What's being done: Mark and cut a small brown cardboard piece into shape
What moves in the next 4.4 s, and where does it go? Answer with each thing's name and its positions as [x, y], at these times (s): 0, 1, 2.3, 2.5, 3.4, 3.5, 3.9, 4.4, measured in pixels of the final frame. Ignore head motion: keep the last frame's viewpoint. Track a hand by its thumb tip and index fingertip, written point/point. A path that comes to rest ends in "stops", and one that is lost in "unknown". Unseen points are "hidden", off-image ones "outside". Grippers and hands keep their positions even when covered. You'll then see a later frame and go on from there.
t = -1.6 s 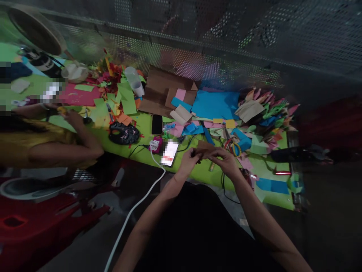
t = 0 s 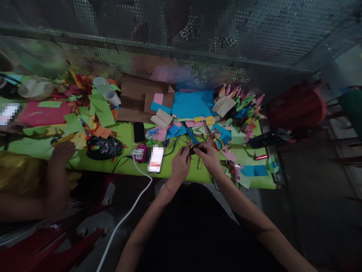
left hand: [188, 154]/[192, 143] [187, 157]/[189, 151] [191, 153]/[194, 158] [191, 155]/[194, 156] [187, 157]/[187, 161] [185, 157]/[186, 161] [189, 153]/[190, 161] [190, 155]/[191, 162]

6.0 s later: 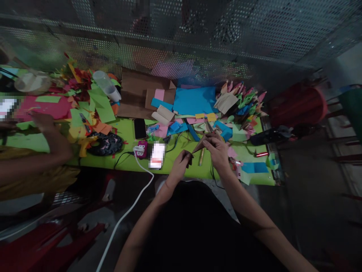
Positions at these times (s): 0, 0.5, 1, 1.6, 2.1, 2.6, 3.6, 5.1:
small brown cardboard piece: [197, 147] [197, 148] [197, 148] [195, 149] [193, 149] [191, 147] [196, 156] [197, 157]
left hand: [190, 154]/[190, 159] [190, 155]/[190, 159] [195, 149]/[195, 156] [199, 154]/[198, 146] [196, 152]/[195, 151] [194, 151]/[193, 143] [191, 156]/[188, 155] [190, 155]/[187, 154]
right hand: [203, 141]/[202, 144] [202, 142]/[202, 145] [198, 146]/[198, 150] [193, 151]/[193, 153] [194, 151]/[194, 151] [195, 147]/[196, 150] [195, 154]/[196, 150] [195, 156]/[198, 150]

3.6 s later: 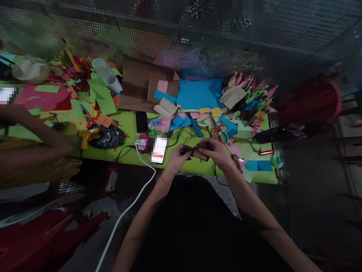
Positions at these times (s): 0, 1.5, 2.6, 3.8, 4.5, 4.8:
small brown cardboard piece: [199, 153] [200, 153] [192, 159] [189, 147] [190, 146] [190, 144]
left hand: [194, 152]/[191, 151] [193, 151]/[190, 150] [194, 157]/[192, 151] [181, 145]/[179, 147] [186, 147]/[185, 149] [186, 147]/[186, 148]

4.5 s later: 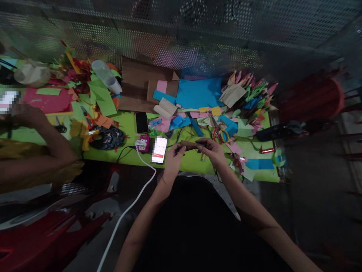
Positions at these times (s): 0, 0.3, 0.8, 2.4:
left hand: [186, 147]/[185, 148] [186, 146]/[186, 147] [186, 145]/[184, 148] [183, 161]/[186, 157]
right hand: [197, 146]/[196, 143] [197, 144]/[199, 147] [195, 143]/[199, 146] [191, 149]/[190, 148]

